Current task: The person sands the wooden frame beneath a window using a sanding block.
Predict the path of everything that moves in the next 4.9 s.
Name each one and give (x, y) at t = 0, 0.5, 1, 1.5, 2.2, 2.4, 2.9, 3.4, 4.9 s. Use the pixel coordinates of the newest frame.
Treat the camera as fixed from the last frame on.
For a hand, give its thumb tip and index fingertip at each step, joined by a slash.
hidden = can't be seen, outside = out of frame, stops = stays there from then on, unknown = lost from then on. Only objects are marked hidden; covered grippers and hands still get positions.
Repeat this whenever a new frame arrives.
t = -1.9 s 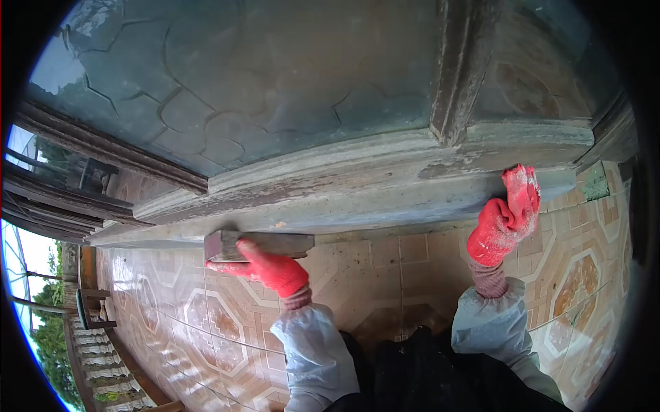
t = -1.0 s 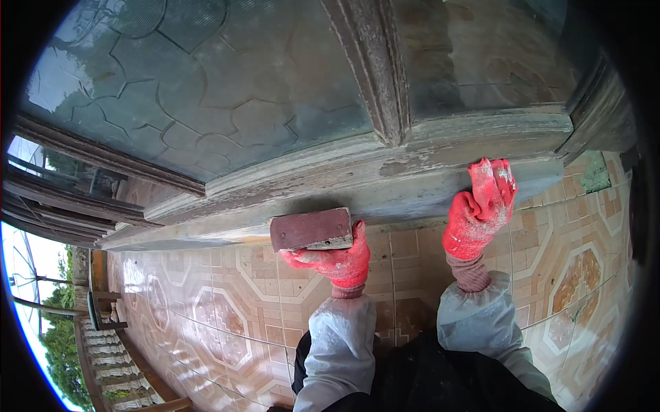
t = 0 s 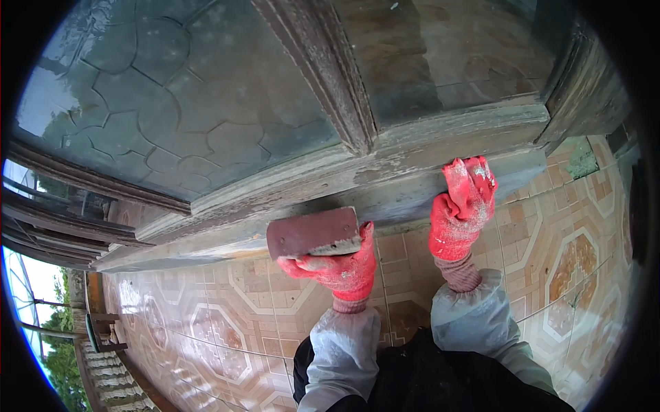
wooden sanding block with reddish sandpaper: (315, 234) (332, 235) (320, 236) (316, 241) (327, 242) (319, 241) (313, 244) (313, 244) (371, 231)
left hand: (366, 226)/(294, 253) (384, 226)/(299, 258) (380, 228)/(289, 263) (357, 232)/(280, 263) (354, 228)/(281, 262) (350, 232)/(282, 265) (341, 233)/(268, 263) (332, 234)/(266, 262) (304, 287)/(286, 270)
right hand: (450, 191)/(449, 165) (447, 191)/(449, 166) (456, 193)/(448, 166) (457, 186)/(449, 163) (455, 189)/(448, 166) (448, 192)/(447, 165) (444, 196)/(447, 167) (444, 195)/(445, 166) (380, 222)/(435, 203)

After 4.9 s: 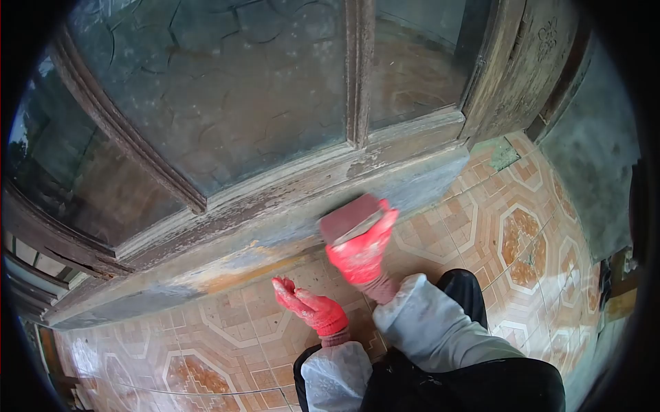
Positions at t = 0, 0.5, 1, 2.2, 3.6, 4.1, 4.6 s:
wooden sanding block with reddish sandpaper: (353, 221) (360, 225) (368, 226) (388, 216) (394, 204) (420, 187) (434, 187)
left hand: (300, 288)/(277, 279) (325, 276)/(298, 263) unknown
right hand: (361, 210)/(396, 192) (385, 211)/(421, 207) (397, 213)/(427, 210) (395, 207)/(415, 195) (385, 207)/(424, 189) (412, 182)/(438, 173) (437, 175)/(461, 169)

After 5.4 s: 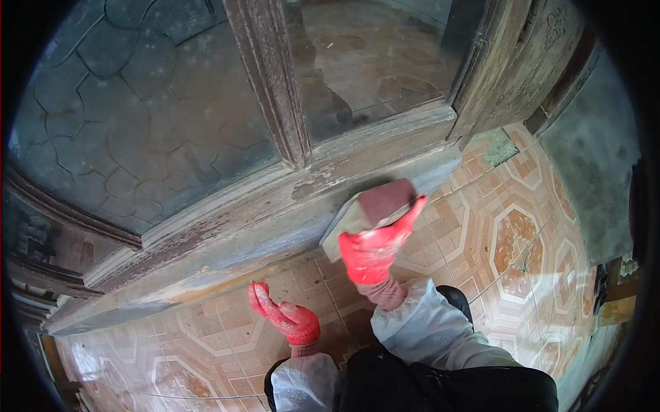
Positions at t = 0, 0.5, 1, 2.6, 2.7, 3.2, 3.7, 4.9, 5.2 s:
wooden sanding block with reddish sandpaper: (366, 216) (362, 225) (351, 233) (337, 240) (360, 230) (374, 222) (337, 233) (184, 298) (270, 270)
left hand: (285, 303)/(259, 284) (295, 299)/(269, 279) (292, 297)/(266, 278) (288, 295)/(265, 277) (278, 298)/(254, 281) (285, 296)/(261, 279) (284, 301)/(262, 284) (218, 359)/(210, 346) (217, 357)/(211, 344)
right hand: (363, 223)/(420, 193) (385, 221)/(421, 207) (385, 220)/(416, 215) (351, 242)/(357, 225) (377, 225)/(408, 214) (397, 210)/(438, 201) (334, 235)/(379, 209) (178, 307)/(158, 321) (262, 293)/(240, 281)

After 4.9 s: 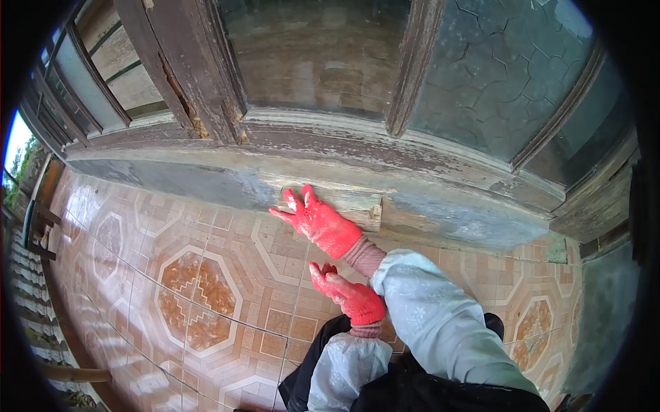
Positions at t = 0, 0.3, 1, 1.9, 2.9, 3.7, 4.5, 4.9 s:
wooden sanding block with reddish sandpaper: (330, 205) (453, 221) (432, 216) (489, 228) (306, 198) (276, 187) (387, 217) (513, 243)
left hand: (333, 276)/(316, 263) (332, 274)/(317, 261) (328, 267)/(315, 258) (328, 267)/(318, 255) (313, 267)/(303, 261) (299, 271)/(296, 261) (320, 266)/(307, 254) (404, 247)/(376, 232)
right hand: (311, 209)/(279, 208) (419, 238)/(422, 217) (397, 237)/(394, 219) (469, 244)/(479, 225) (299, 171)/(292, 172) (273, 182)/(248, 178) (367, 225)/(342, 217) (475, 261)/(480, 242)

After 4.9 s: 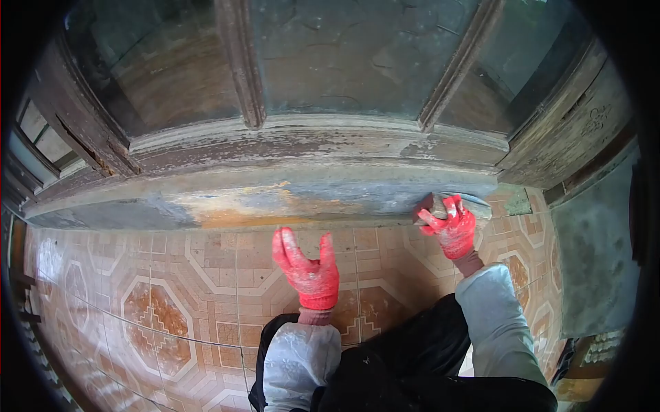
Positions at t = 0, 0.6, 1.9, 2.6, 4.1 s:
wooden sanding block with reddish sandpaper: (452, 209) (478, 211) (404, 205) (417, 202) (377, 216)
left hand: (314, 239)/(276, 231) (403, 202)/(396, 181) (331, 258)/(303, 243) (289, 249)/(265, 240) (302, 273)/(282, 269)
right hand: (411, 236)/(410, 215) (447, 225)/(443, 213) (383, 214)/(357, 217) (400, 220)/(407, 205) (369, 205)/(358, 205)

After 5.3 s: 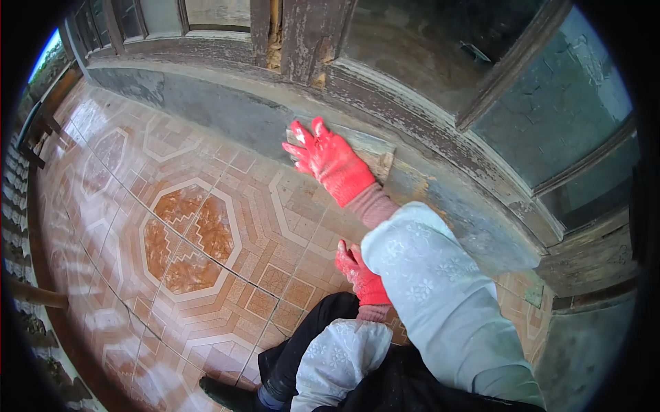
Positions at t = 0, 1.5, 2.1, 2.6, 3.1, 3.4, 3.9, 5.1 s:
wooden sanding block with reddish sandpaper: (342, 150) (394, 184) (478, 243) (479, 241) (346, 180) (411, 208) (336, 168) (384, 187)
left hand: (357, 250)/(342, 244) (365, 247)/(352, 239) (382, 246)/(384, 241) (372, 246)/(372, 238) (355, 247)/(339, 243) (348, 248)/(336, 244) (350, 245)/(340, 241) (385, 173)/(365, 172)
right hand: (331, 133)/(313, 130) (385, 186)/(383, 174) (452, 243)/(449, 231) (483, 235)/(481, 236) (331, 162)/(320, 164) (401, 193)/(389, 188) (341, 161)/(330, 160) (448, 253)/(449, 234)

